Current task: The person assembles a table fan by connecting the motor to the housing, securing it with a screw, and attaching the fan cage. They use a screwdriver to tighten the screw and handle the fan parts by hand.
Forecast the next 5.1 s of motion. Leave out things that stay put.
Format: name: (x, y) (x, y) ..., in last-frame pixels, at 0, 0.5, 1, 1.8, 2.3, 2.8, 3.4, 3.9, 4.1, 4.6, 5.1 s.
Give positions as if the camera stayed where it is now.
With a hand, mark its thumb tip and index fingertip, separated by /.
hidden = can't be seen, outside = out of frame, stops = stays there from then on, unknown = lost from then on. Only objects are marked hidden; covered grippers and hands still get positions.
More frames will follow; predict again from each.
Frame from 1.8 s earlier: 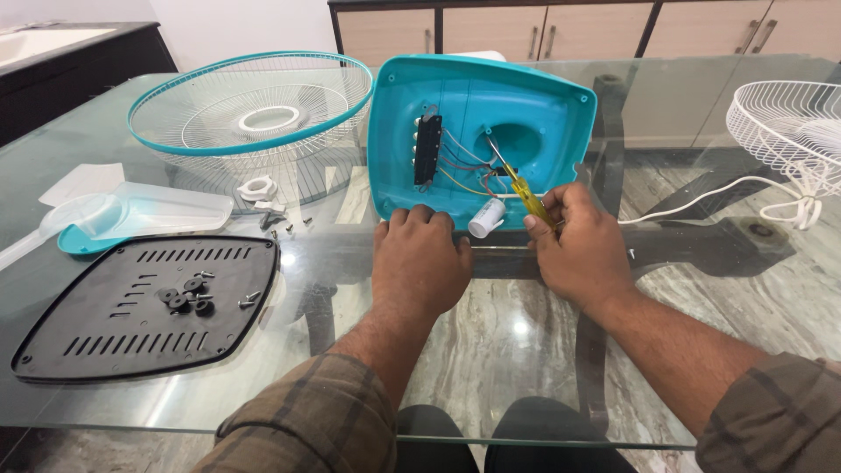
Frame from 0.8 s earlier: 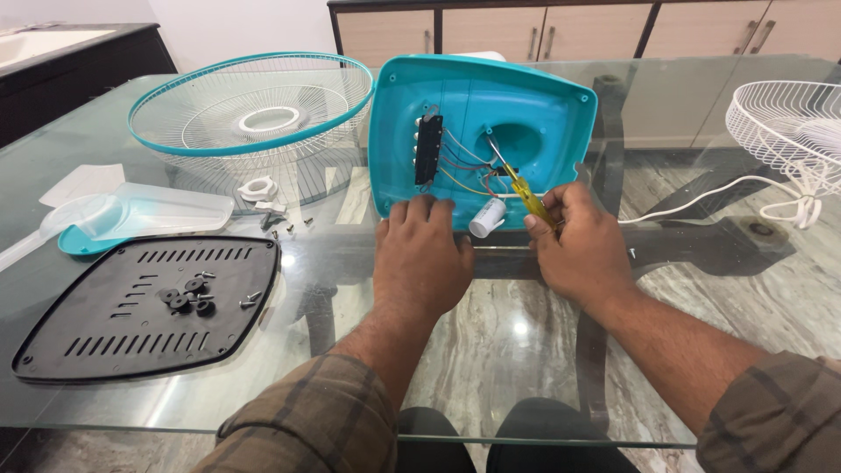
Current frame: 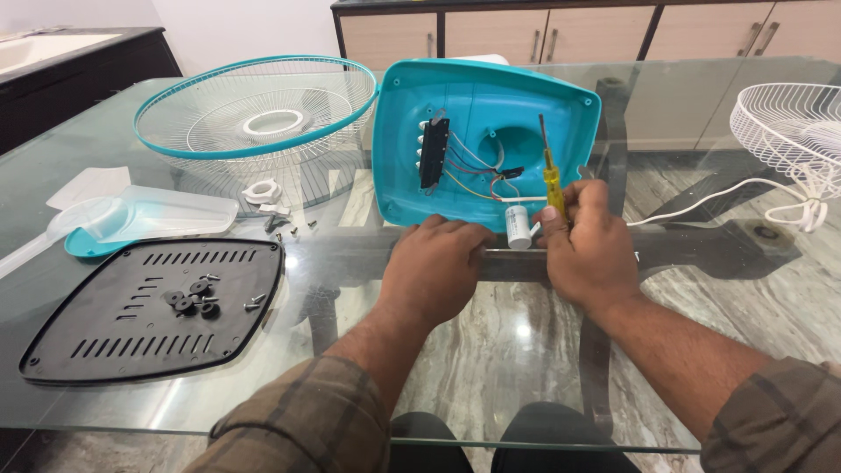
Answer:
yellow screwdriver: (552, 177) (554, 176) (552, 175) (589, 180) (520, 235) (569, 198) (550, 204) (549, 204) (549, 204) (553, 199) (566, 194)
black switch block with white buttons: (432, 152) (432, 152) (432, 152) (432, 152) (432, 152) (432, 152) (439, 149) (439, 147) (441, 146) (480, 174) (483, 236)
left hand: (480, 248)/(490, 242) (468, 240)/(467, 229) (469, 240)/(464, 227) (444, 229)/(423, 191) (435, 225)/(396, 178) (441, 230)/(407, 189) (453, 186)/(417, 144) (431, 169)/(422, 158) (431, 168)/(422, 159) (448, 192)/(454, 180) (440, 242)/(466, 238)
right hand: (547, 210)/(566, 202) (548, 206)/(567, 200) (547, 206)/(568, 198) (557, 194)/(577, 211) (512, 246)/(519, 225) (552, 229)/(573, 220) (541, 225)/(566, 209) (534, 228)/(565, 218) (533, 227)/(561, 217) (539, 229)/(564, 221) (542, 226)/(574, 214)

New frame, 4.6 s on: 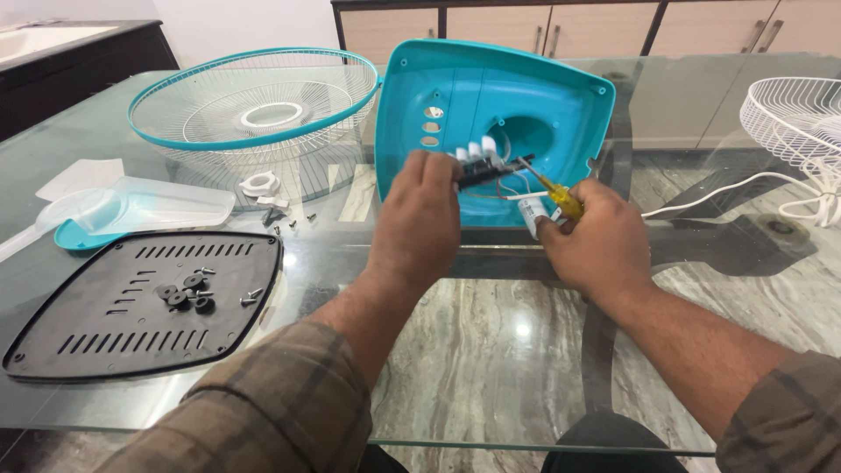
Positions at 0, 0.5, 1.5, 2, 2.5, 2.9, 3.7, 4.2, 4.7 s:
teal fan body with white motor: (495, 131) (497, 130) (535, 131) (569, 129) (573, 130) (573, 130) (573, 125) (602, 120) (623, 107)
yellow screwdriver: (556, 193) (570, 188) (540, 214) (525, 230) (521, 248) (513, 245) (584, 211) (558, 224) (605, 187)
black switch block with white buttons: (484, 166) (485, 231) (665, 206) stops
left hand: (449, 184)/(456, 173) (441, 236)/(467, 232) (442, 243)/(418, 183) (459, 262)/(485, 190) (392, 226)/(318, 187) (410, 227)/(348, 190) (506, 237)/(475, 169) (502, 256)/(506, 209) (389, 224)/(381, 200)
right hand: (541, 223)/(567, 216) (545, 220)/(577, 209) (543, 224)/(557, 216) (527, 234)/(544, 228) (519, 243)/(539, 242) (520, 251)/(535, 242) (549, 190)/(566, 198) (524, 210)/(533, 189) (574, 179)/(598, 162)

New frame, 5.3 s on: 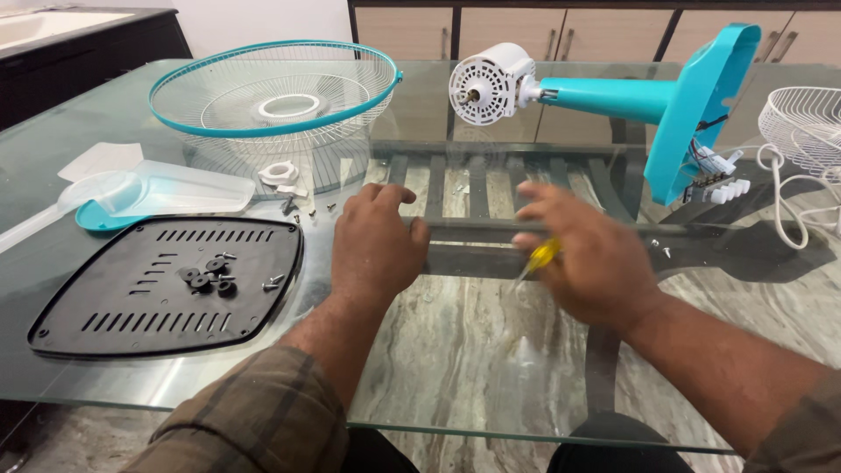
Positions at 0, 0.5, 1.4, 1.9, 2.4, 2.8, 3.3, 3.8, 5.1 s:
teal fan body with white motor: (650, 105) (650, 105) (662, 112) (665, 124) (664, 119) (664, 119) (664, 119) (667, 120) (694, 130)
yellow screwdriver: (540, 256) (675, 107) (756, 113) (702, 139) (650, 165) (609, 185) (602, 191) (603, 188) (610, 187)
left hand: (416, 222)/(407, 200) (418, 220)/(411, 201) (418, 223)/(410, 204) (422, 226)/(386, 168) (422, 226)/(387, 164) (426, 226)/(409, 171) (487, 198)/(460, 225) (471, 198)/(457, 222) (476, 105)/(456, 134)
right hand: (520, 242)/(528, 218) (625, 122)/(672, 115) (670, 158)/(692, 142) (745, 191)/(744, 138) (761, 130)/(810, 115) (591, 210)/(625, 193) (584, 218)/(623, 202) (586, 215)/(622, 206) (588, 214)/(626, 199)

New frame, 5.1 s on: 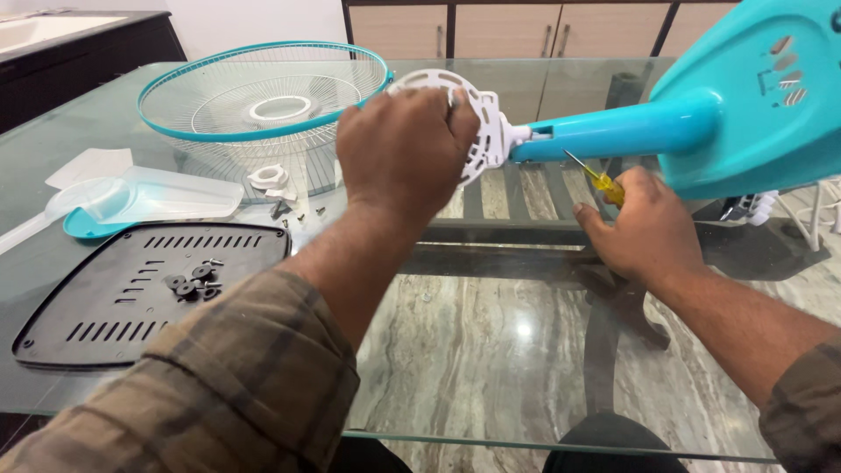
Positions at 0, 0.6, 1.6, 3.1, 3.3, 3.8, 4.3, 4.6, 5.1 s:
yellow screwdriver: (602, 183) (599, 184) (577, 202) (416, 241) (299, 228) (117, 277) stops
left hand: (460, 102)/(442, 132) (456, 161)/(440, 191) (449, 248)/(431, 244) (390, 258)/(372, 270) (272, 250)/(260, 257) (107, 298)/(84, 307) (163, 265)/(114, 249) (303, 254)/(266, 207) (447, 217)/(413, 179)
right hand: (580, 210)/(618, 194) (577, 212)/(618, 194) (573, 228)/(608, 203) (541, 245)/(564, 217) (535, 246)/(559, 208) (393, 294)/(396, 233) (393, 300)/(396, 249) (428, 299)/(434, 259) (561, 254)/(582, 214)

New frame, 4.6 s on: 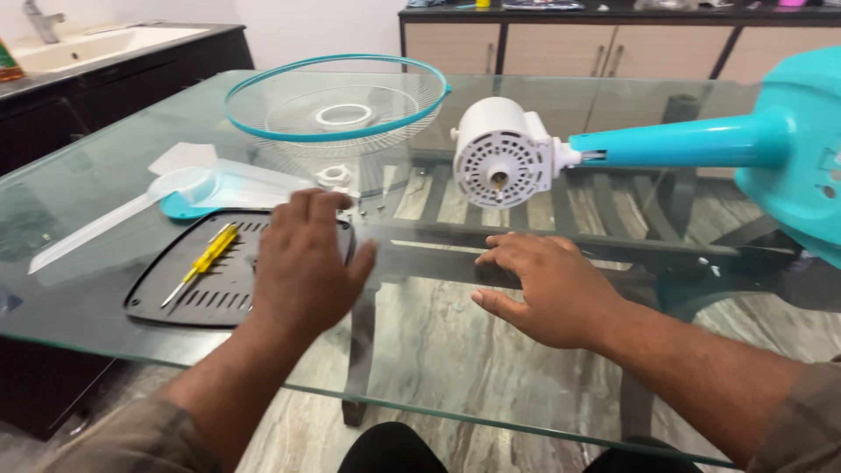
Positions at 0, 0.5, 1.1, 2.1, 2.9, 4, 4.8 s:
teal fan body with white motor: (723, 142) (723, 142) (780, 147) (746, 168) (731, 165) (730, 167) (717, 165)
left hand: (369, 247)/(341, 202) (504, 222)/(473, 185) (502, 154)/(483, 187) (495, 42)/(472, 59) (492, 127)/(456, 53) (493, 103)/(408, 62) (371, 177)/(352, 180)
right hand: (482, 299)/(487, 263) (613, 267)/(635, 229) (620, 267)/(649, 240) (620, 267)/(649, 241) (622, 266)/(652, 238) (665, 251)/(687, 236) (641, 271)/(660, 251)

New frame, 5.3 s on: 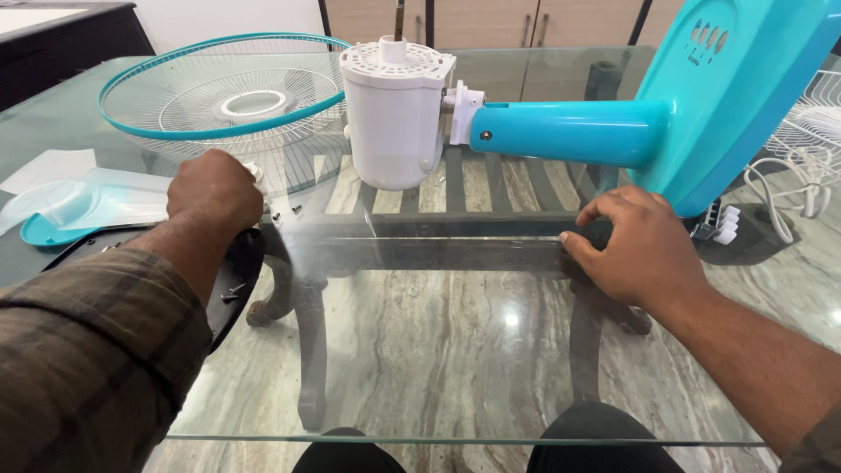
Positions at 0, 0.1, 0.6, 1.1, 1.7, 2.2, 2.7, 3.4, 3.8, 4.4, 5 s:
teal fan body with white motor: (633, 133) (633, 133) (633, 133) (633, 133) (635, 134) (645, 125) (644, 114) (648, 114) (649, 115) (642, 123) (641, 123)
small white plastic piece: (258, 176) (259, 175) (434, 151) (552, 206) hidden hidden hidden hidden hidden hidden hidden
left hand: (252, 193)/(243, 183) (252, 178)/(247, 167) (438, 162)/(428, 147) (523, 194)/(506, 202) (365, 44)/(334, 85) (378, 89)/(372, 99) (393, 156)/(370, 122) (393, 197)/(372, 173) (367, 183)/(354, 158) (415, 186)/(372, 167) (375, 109)/(393, 166)
right hand: (569, 245)/(588, 227) (570, 244)/(589, 227) (567, 209)/(573, 195) (550, 223)/(538, 198) (723, 100)/(808, 108) (688, 124)/(730, 107) (673, 186)/(710, 154) (747, 223)/(772, 210) (810, 138)/(789, 146) (824, 35)/(786, 45) (829, 59)/(787, 49)

